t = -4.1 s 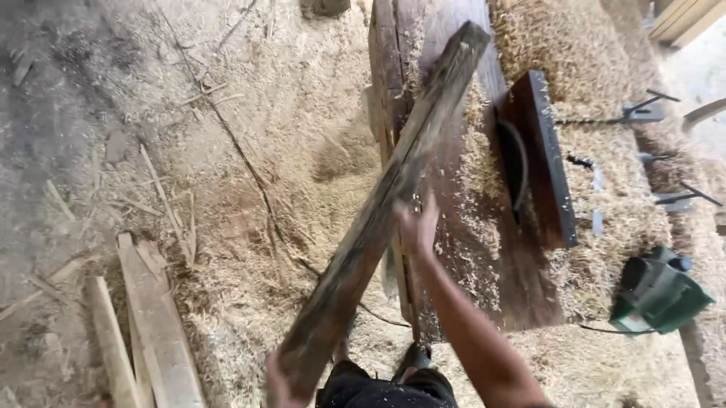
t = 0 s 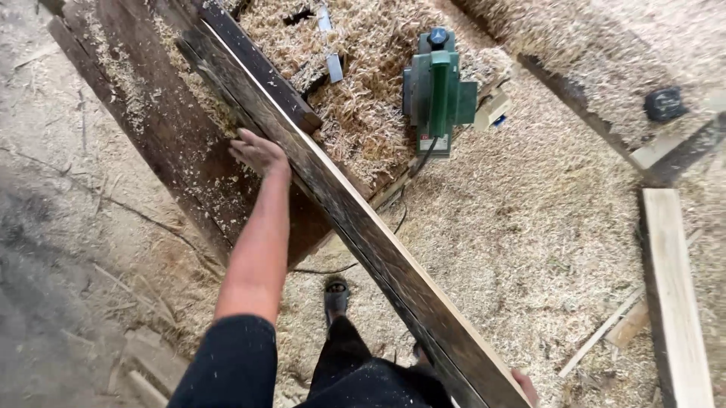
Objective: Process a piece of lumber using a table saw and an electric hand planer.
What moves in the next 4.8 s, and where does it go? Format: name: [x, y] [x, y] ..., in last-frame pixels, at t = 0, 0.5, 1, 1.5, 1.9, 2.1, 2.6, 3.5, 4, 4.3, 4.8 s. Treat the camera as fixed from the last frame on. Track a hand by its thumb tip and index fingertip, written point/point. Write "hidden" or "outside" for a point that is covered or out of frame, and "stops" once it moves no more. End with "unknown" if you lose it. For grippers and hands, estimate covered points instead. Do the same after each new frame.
dark weathered lumber beam: [335, 195] [348, 223] [315, 180] [291, 157] [281, 149] [293, 178] [296, 159] [252, 110] [253, 108] [256, 111] [254, 95]
left hand: [239, 128]/[230, 139] [398, 237]/[326, 226] [337, 170]/[269, 164] [298, 108]/[219, 101] [406, 301]/[349, 274] [383, 301]/[348, 276] [365, 269]/[336, 259] [293, 183]/[260, 179] [294, 185]/[258, 172] [275, 168]/[243, 152] [258, 125]/[233, 109]

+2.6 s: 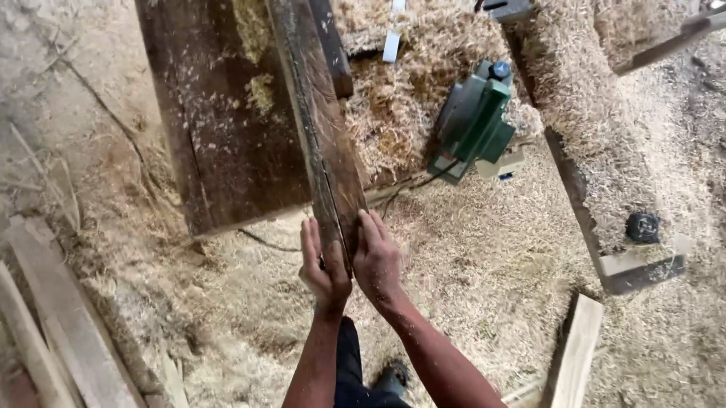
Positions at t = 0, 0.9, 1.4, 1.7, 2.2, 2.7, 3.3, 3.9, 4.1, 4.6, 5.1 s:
dark weathered lumber beam: [315, 102] [295, 31] [295, 31] [296, 36] [298, 23] outside outside outside outside outside outside
left hand: [332, 243]/[307, 220] [299, 125]/[268, 103] [297, 129]/[267, 97] [287, 103]/[262, 68] [287, 55]/[270, 25] [300, 21]/outside [293, 10]/outside outside outside outside outside
right hand: [362, 229]/[366, 211] [329, 118]/[334, 106] [327, 115]/[332, 97] [315, 90]/[324, 72] [312, 43]/[314, 44] [323, 6]/[314, 11] outside/[310, 0] outside outside outside [303, 6]/outside

